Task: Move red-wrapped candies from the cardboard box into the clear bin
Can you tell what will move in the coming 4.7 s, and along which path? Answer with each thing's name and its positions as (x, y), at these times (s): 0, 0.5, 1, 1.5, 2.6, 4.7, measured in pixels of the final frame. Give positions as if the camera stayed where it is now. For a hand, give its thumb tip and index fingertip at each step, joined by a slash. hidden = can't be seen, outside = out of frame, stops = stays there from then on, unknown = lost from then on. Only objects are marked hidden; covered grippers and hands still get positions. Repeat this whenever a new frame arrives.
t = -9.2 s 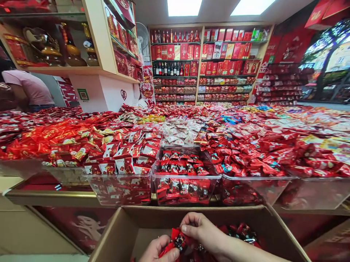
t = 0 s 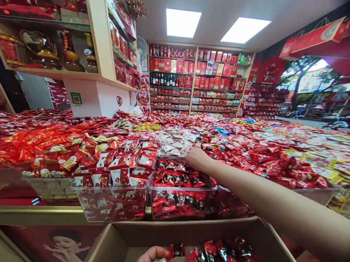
handful of red-wrapped candies: hidden hidden outside (166, 258) hidden hidden
right hand: (188, 159)/(189, 161) (190, 160)/(191, 162) outside (178, 261)/outside outside unknown

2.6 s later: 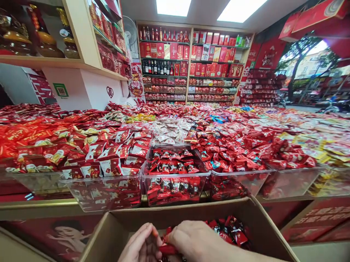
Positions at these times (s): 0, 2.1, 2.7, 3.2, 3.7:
handful of red-wrapped candies: hidden hidden hidden (156, 235) outside

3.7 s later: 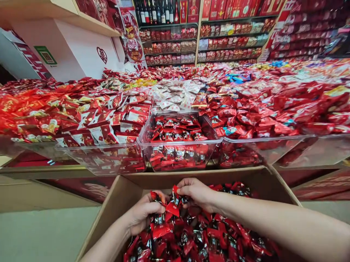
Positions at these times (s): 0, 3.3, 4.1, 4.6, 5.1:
red-wrapped candy: hidden hidden (175, 194) (170, 183) (163, 136)
left hand: (164, 211)/(163, 202) (175, 219)/(175, 214) (169, 201)/(166, 203) (170, 206)/(172, 203) (170, 206)/(170, 205)
right hand: (178, 192)/(178, 189) (152, 204)/(161, 199) (179, 185)/(178, 189) (184, 175)/(170, 173) (173, 141)/(167, 141)

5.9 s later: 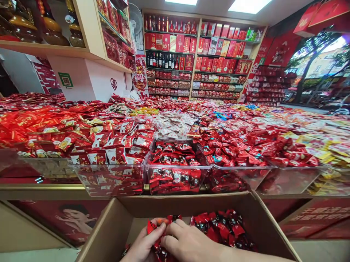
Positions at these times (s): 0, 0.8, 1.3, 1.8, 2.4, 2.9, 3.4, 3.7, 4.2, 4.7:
handful of red-wrapped candies: (157, 242) (159, 241) (156, 239) (162, 249) (156, 237) (157, 237) (159, 241) (159, 243) (161, 248) (161, 244)
red-wrapped candy: hidden (171, 221) (169, 220) (177, 225) (180, 151) hidden hidden hidden hidden hidden
left hand: (164, 223)/(167, 223) (165, 219)/(168, 218) (162, 218)/(161, 222) (169, 234)/(169, 228) (164, 218)/(165, 218) (165, 225)/(166, 225) unknown
right hand: outside/(165, 246) (176, 228)/(172, 214) (174, 227)/(175, 213) (185, 233)/(173, 224) (182, 152)/(179, 151) (181, 165)/(179, 164) (172, 191)/(171, 193) (175, 257)/(176, 257) (181, 220)/(183, 217) (178, 214)/(182, 214)

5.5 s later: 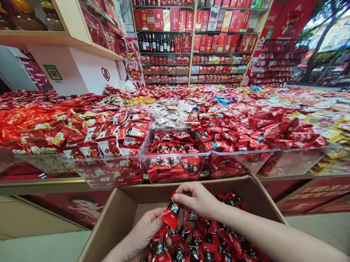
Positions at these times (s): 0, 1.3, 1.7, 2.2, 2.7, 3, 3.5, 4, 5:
handful of red-wrapped candies: (161, 242) (160, 231) (160, 232) (162, 227) (164, 222) (158, 226) (157, 225) (158, 220) (154, 222)
red-wrapped candy: (173, 211) (179, 139) hidden hidden hidden hidden hidden hidden hidden
red-wrapped candy: hidden hidden hidden hidden (170, 209) (169, 211) (168, 206) (168, 205) (163, 204)
left hand: (168, 215)/(176, 214) (165, 209)/(167, 214) (167, 213)/(167, 217) unknown
right hand: (175, 197)/(174, 202) (182, 140)/(176, 139) (188, 155)/(188, 156) (173, 148)/(174, 150) (171, 232)/(169, 219) (171, 222)/(170, 204) (172, 207)/(173, 195) (167, 210)/(169, 201) (169, 215)/(171, 206)

